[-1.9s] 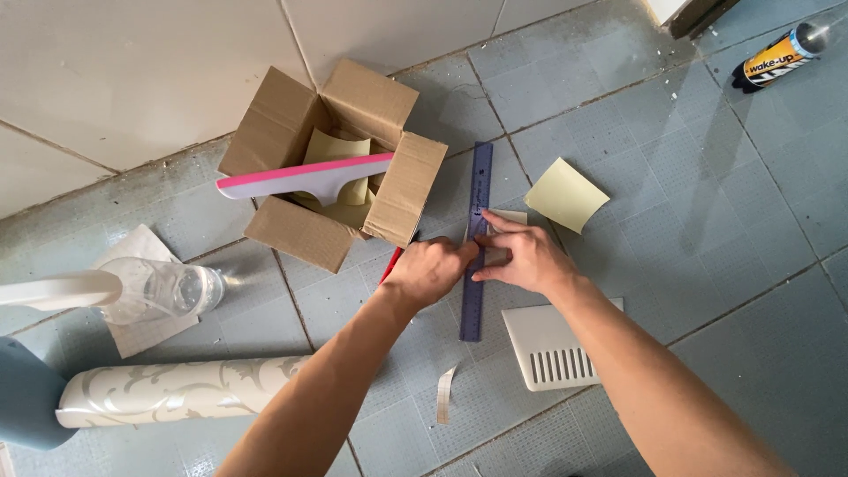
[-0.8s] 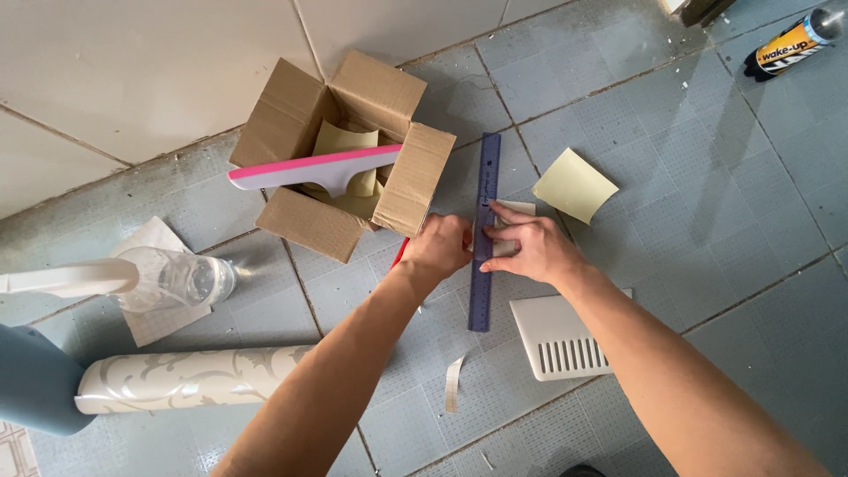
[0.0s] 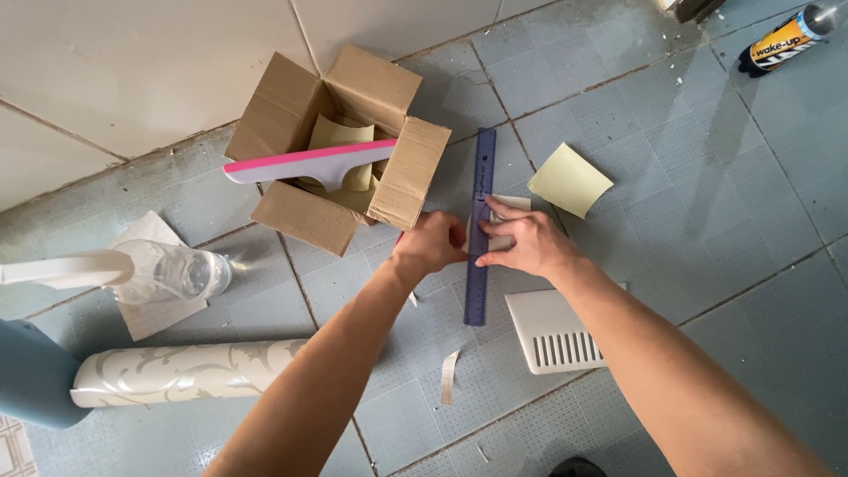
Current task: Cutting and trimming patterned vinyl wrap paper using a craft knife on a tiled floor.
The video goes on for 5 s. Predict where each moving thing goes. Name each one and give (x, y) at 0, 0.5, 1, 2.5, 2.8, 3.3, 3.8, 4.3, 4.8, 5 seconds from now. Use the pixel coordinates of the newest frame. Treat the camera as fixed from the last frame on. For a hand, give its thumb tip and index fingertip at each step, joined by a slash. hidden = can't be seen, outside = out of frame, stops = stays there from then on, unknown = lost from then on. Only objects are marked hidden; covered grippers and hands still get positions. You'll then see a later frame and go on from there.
blue plastic ruler: (481, 227) (481, 227) (481, 229) (480, 225) (481, 226) (479, 226) (485, 231) (484, 228) (473, 207) (457, 195)
small patterned vinyl square: (504, 220) (503, 220) (504, 222) (503, 219) (503, 219) (502, 221) (506, 223) (502, 224) (516, 222) (556, 207)
thin tapered vinyl strip: hidden hidden hidden (469, 240) hidden hidden hidden (440, 319) stops
left hand: (465, 257)/(463, 246) (466, 260)/(464, 241) (461, 256)/(465, 249) (473, 234)/(468, 231) (466, 256)/(469, 241) (482, 145)/(487, 144) (442, 266)/(451, 269) (451, 254)/(445, 236) (463, 261)/(438, 214) (446, 246)/(423, 204)
right hand: (482, 266)/(480, 227) (483, 264)/(481, 226) (482, 266)/(483, 229) (481, 264)/(481, 227) (481, 265)/(482, 229) (482, 265)/(481, 227) (483, 259)/(486, 226) (483, 241)/(502, 197) (511, 221)/(528, 211) (539, 199)/(554, 186)

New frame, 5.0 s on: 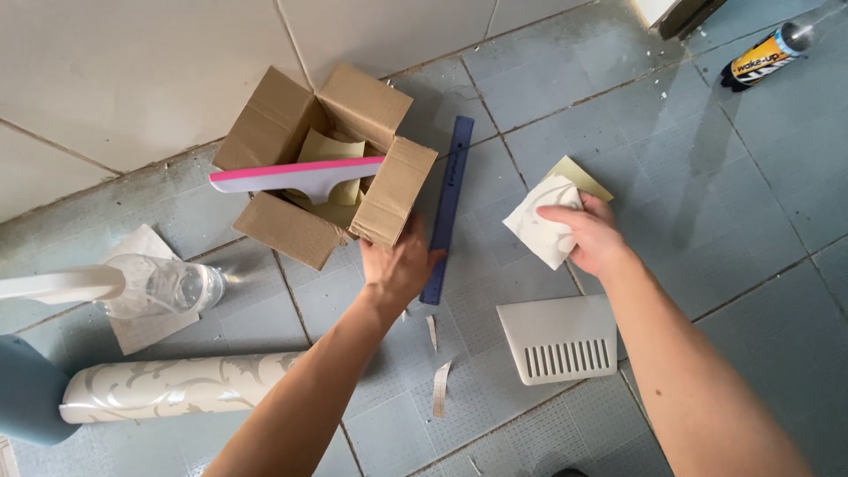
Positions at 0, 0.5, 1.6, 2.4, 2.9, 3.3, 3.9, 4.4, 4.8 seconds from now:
blue plastic ruler: (447, 209) (465, 206) stops
small patterned vinyl square: (545, 220) (540, 210) (551, 204) (551, 202) stops
red thread snips: hidden hidden (469, 245) (490, 330) (486, 285) (483, 251) (467, 220) (483, 221) (477, 216)
left hand: (437, 259)/(414, 217) (416, 262)/(416, 222) (480, 244)/(485, 232) (475, 272)/(496, 262) (485, 327)/(501, 316) (485, 260)/(486, 251) (471, 219)/(478, 224) (487, 224)/(486, 234) (484, 219)/(484, 233)
right hand: (527, 212)/(542, 199) (523, 208)/(538, 185) (542, 192)/(553, 185) (541, 193)/(553, 183) (541, 190)/(554, 181) (543, 186)/(556, 179) stops

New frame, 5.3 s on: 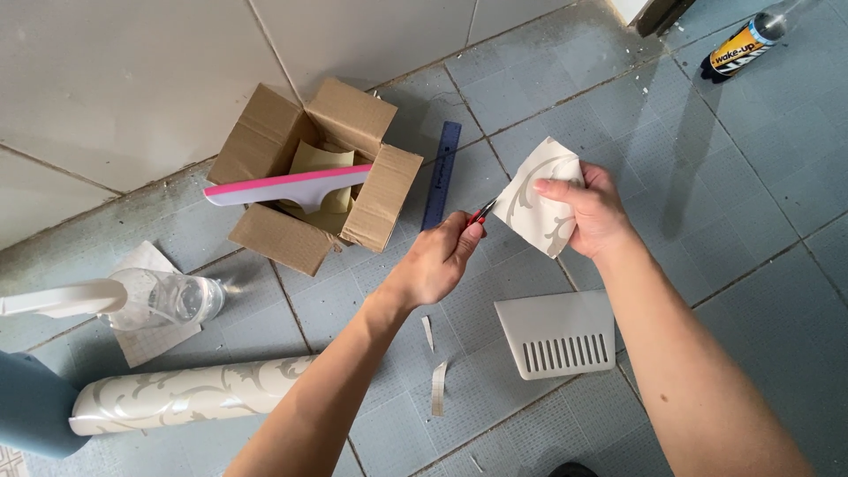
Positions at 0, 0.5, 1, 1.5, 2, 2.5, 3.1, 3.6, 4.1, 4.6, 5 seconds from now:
small patterned vinyl square: (539, 196) (538, 197) (538, 198) (537, 197) (527, 208) (523, 210) (505, 182) (518, 176) (519, 183) (548, 152) (444, 132)
red thread snips: (473, 221) (474, 221) (473, 222) (454, 203) (473, 210) (476, 208) (448, 192) (448, 185) (444, 182) (462, 116) (358, 95)
left hand: (478, 226)/(475, 242) (480, 225)/(475, 239) (480, 223)/(475, 240) (454, 202)/(467, 220) (482, 211)/(478, 221) (483, 204)/(479, 216) (458, 181)/(468, 207) (479, 192)/(465, 210) (476, 188)/(461, 207) (487, 140)/(459, 158) (393, 107)/(381, 152)
right hand: (528, 183)/(541, 175) (528, 184)/(541, 175) (526, 186)/(539, 176) (526, 187)/(539, 178) (513, 204)/(522, 191) (509, 206)/(517, 194) (500, 187)/(488, 192) (519, 199)/(521, 158) (511, 255)/(495, 193) (518, 158)/(526, 127) (427, 150)/(425, 120)

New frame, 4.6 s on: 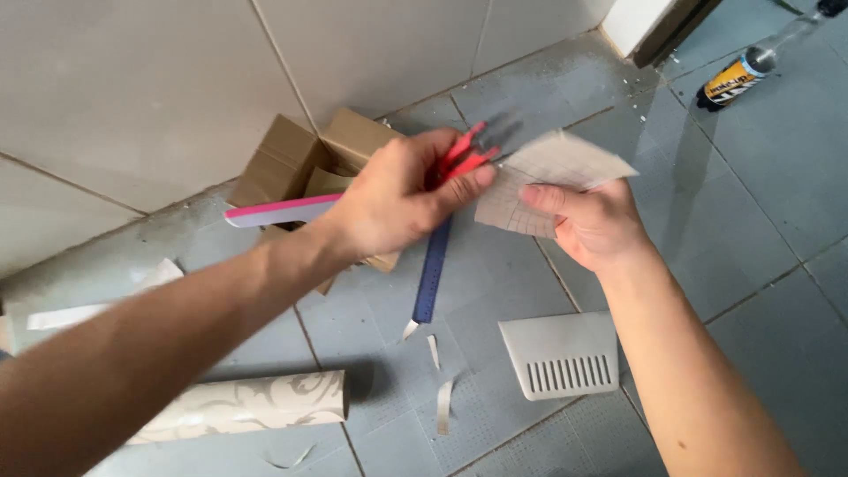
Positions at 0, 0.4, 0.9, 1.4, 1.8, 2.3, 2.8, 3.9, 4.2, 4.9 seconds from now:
small patterned vinyl square: (546, 183) (450, 166) (425, 176) (422, 188) (421, 197) (415, 191) (410, 201) (400, 206) (399, 203) (397, 193)
red thread snips: (466, 154) (379, 137) (375, 154) (316, 191) (315, 181) (289, 169) (324, 167) (326, 167) (299, 142) (263, 152)
left hand: (489, 173)/(464, 188) (405, 145)/(392, 183) (400, 186)/(374, 178) (331, 205)/(333, 190) (328, 196)/(340, 150) (310, 180)/(325, 134) (334, 177)/(348, 137) (335, 177)/(354, 147) (315, 151)/(331, 121) (334, 167)/(329, 184)
right hand: (518, 188)/(526, 161) (434, 181)/(433, 155) (405, 196)/(410, 169) (412, 176)/(410, 169) (410, 185)/(423, 193) (404, 187)/(402, 167) (406, 183)/(409, 187) (390, 183)/(389, 170) (396, 179)/(397, 171) (403, 172)/(405, 165)

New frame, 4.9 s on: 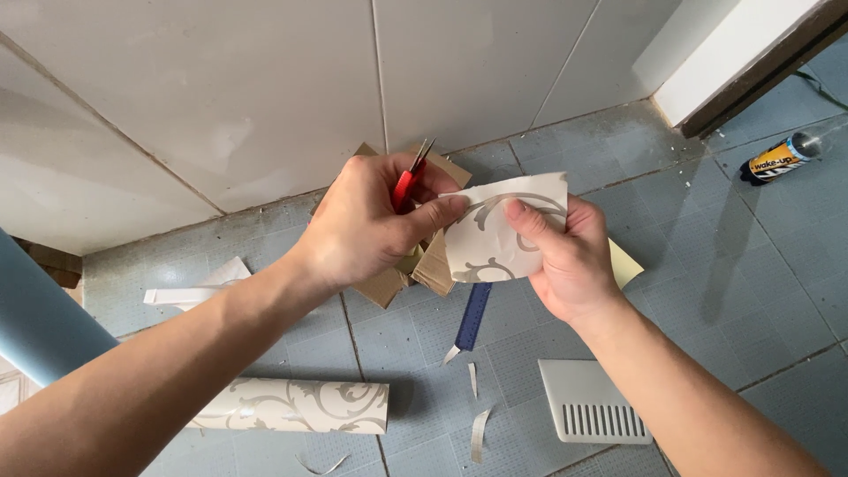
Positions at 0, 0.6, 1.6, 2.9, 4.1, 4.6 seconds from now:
small patterned vinyl square: (505, 228) (522, 235) (514, 245) stops
red thread snips: (407, 182) (408, 198) (420, 226) (417, 223) (422, 217) (422, 216)
left hand: (464, 201)/(454, 213) (429, 205)/(449, 212) (437, 236)/(421, 255) (435, 233)/(399, 252) (441, 229)/(401, 244) (443, 226)/(416, 242)
right hand: (509, 210)/(506, 204) (520, 219)/(521, 216) (511, 234)/(516, 231) (509, 237)/(513, 234) (505, 236)/(504, 230) (504, 238)/(504, 231)

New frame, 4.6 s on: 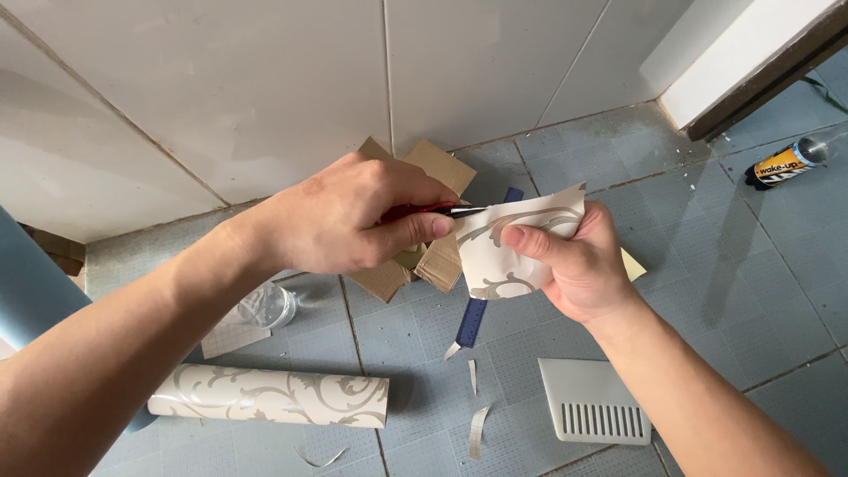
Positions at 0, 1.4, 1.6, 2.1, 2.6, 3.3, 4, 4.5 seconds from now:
small patterned vinyl square: (515, 242) (511, 242) (514, 240) (499, 256) (501, 257) (512, 253) stops
red thread snips: (429, 211) (419, 192) (426, 158) (440, 205) (420, 171) (434, 218) stops
left hand: (451, 221)/(422, 237) (446, 200)/(431, 210) (426, 163)/(447, 162) (477, 223)/(413, 215) (452, 176)/(453, 197) (444, 233)/(471, 202) (448, 232)/(470, 207) (449, 232)/(470, 210)
right hand: (510, 235)/(509, 229) (505, 236)/(502, 227) (509, 231)/(510, 224) (493, 244)/(494, 236) (497, 249)/(502, 243) stops

